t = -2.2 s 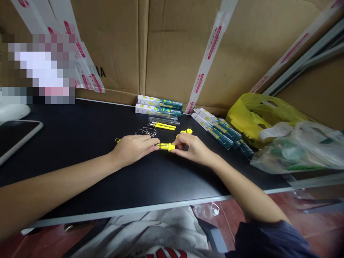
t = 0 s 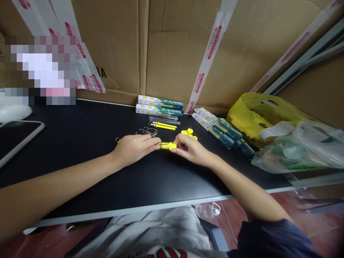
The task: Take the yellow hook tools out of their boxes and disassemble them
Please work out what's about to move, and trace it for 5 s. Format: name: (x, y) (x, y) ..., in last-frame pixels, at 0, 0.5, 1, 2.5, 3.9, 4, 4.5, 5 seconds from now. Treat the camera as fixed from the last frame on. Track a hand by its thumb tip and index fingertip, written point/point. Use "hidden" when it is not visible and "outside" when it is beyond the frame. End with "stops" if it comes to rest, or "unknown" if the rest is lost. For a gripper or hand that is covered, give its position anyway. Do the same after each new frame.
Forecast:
right hand: (172, 150)/(177, 149) (176, 149)/(178, 148) (172, 151)/(177, 150) (174, 147)/(178, 152) (172, 150)/(177, 148) (175, 143)/(179, 151) (172, 153)/(176, 145) (174, 150)/(178, 147)

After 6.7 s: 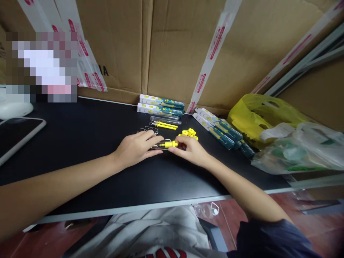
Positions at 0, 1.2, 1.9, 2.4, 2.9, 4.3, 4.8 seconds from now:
yellow hook tool with clear barrel: (160, 145) (159, 141) (159, 149) stops
metal wire loop handle: (159, 148) (168, 145) (169, 155) (167, 160) stops
yellow cylindrical end cap: (170, 144) (168, 139) (171, 148) (168, 153) (169, 153) (167, 150) (167, 150)
left hand: (160, 151)/(162, 139) (158, 144)/(166, 133) (160, 151)/(163, 143) (163, 155)/(160, 152) (165, 155)/(159, 153) stops
right hand: (168, 149)/(177, 151) (168, 150)/(166, 149) (171, 151)/(169, 142) (173, 152)/(164, 150) stops

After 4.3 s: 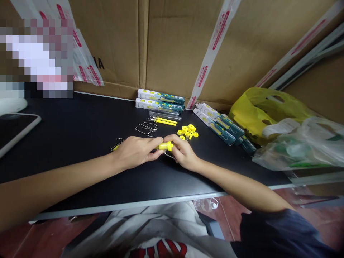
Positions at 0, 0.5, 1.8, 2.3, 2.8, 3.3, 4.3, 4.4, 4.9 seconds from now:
yellow hook tool with clear barrel: (158, 147) (157, 147) (158, 148) (156, 143) (157, 144) (157, 142) (154, 140) (154, 144) (157, 152)
metal wire loop handle: (169, 155) (168, 156) (170, 157) (166, 147) (166, 149) (166, 147) (166, 149) (166, 154) (167, 163)
yellow cylindrical end cap: (166, 146) (166, 147) (166, 148) (166, 141) (166, 143) (166, 141) (163, 138) (164, 143) (166, 152)
left hand: (160, 148)/(156, 147) (160, 151)/(156, 147) (160, 151)/(157, 146) (160, 146)/(154, 142) (160, 147)/(156, 142) (161, 145)/(155, 142) (160, 144)/(153, 141) (161, 148)/(155, 145) (162, 156)/(154, 152)
right hand: (169, 145)/(163, 144) (171, 146)/(163, 145) (169, 145)/(165, 145) (164, 150)/(167, 152) (165, 153)/(166, 153) (165, 150)/(169, 154) (172, 149)/(174, 150) (169, 154)/(169, 143) (166, 160)/(169, 151)

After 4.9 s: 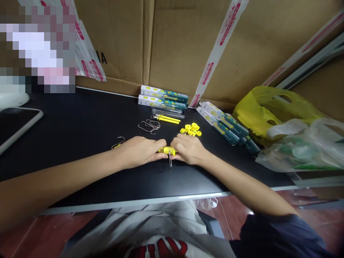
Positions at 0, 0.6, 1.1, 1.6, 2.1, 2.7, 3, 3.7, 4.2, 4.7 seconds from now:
yellow hook tool with clear barrel: (160, 150) (159, 149) (159, 141) (160, 144) (159, 143) (161, 150) (161, 149) (161, 147) (160, 149) (158, 149)
metal wire loop handle: (170, 161) (172, 161) (172, 150) (169, 149) (174, 152) (174, 160) (174, 158) (173, 155) (173, 157) (177, 154)
yellow cylindrical end cap: (169, 150) (171, 149) (169, 140) (169, 142) (169, 141) (171, 149) (171, 147) (170, 144) (170, 147) (169, 149)
left hand: (165, 155)/(157, 151) (166, 151)/(160, 148) (164, 144)/(160, 139) (164, 147)/(160, 141) (163, 146)/(160, 142) (166, 153)/(161, 152) (165, 151)/(161, 148) stops
right hand: (170, 158)/(172, 149) (170, 153)/(169, 150) (174, 154)/(178, 148) (169, 154)/(170, 155) (179, 146)/(178, 149) (175, 149)/(171, 147) (173, 146)/(170, 144) (173, 142)/(169, 142) (174, 145)/(168, 144) (172, 142)/(168, 143)

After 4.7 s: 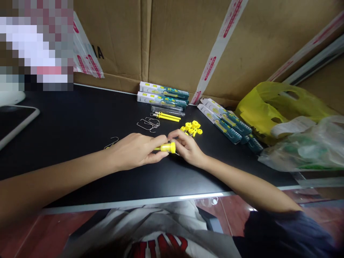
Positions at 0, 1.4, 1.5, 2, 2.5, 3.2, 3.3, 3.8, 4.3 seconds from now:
metal wire loop handle: (176, 153) (150, 118) (151, 119) (152, 123) stops
yellow cylindrical end cap: (168, 148) (168, 148) (168, 148) (168, 147) (168, 145) (171, 141) (172, 140) (197, 116) (209, 121)
left hand: (164, 151)/(159, 146) (161, 151)/(160, 147) (162, 151)/(160, 147) (162, 150)/(160, 146) (161, 149)/(161, 144) (160, 145)/(160, 141) stops
right hand: (171, 141)/(168, 142) (151, 117)/(151, 117) (150, 117)/(151, 116) (171, 135)/(170, 138) (170, 150)/(172, 147) (174, 146)/(174, 142) (175, 143)/(175, 140) (197, 119)/(200, 116) (210, 124)/(211, 120)

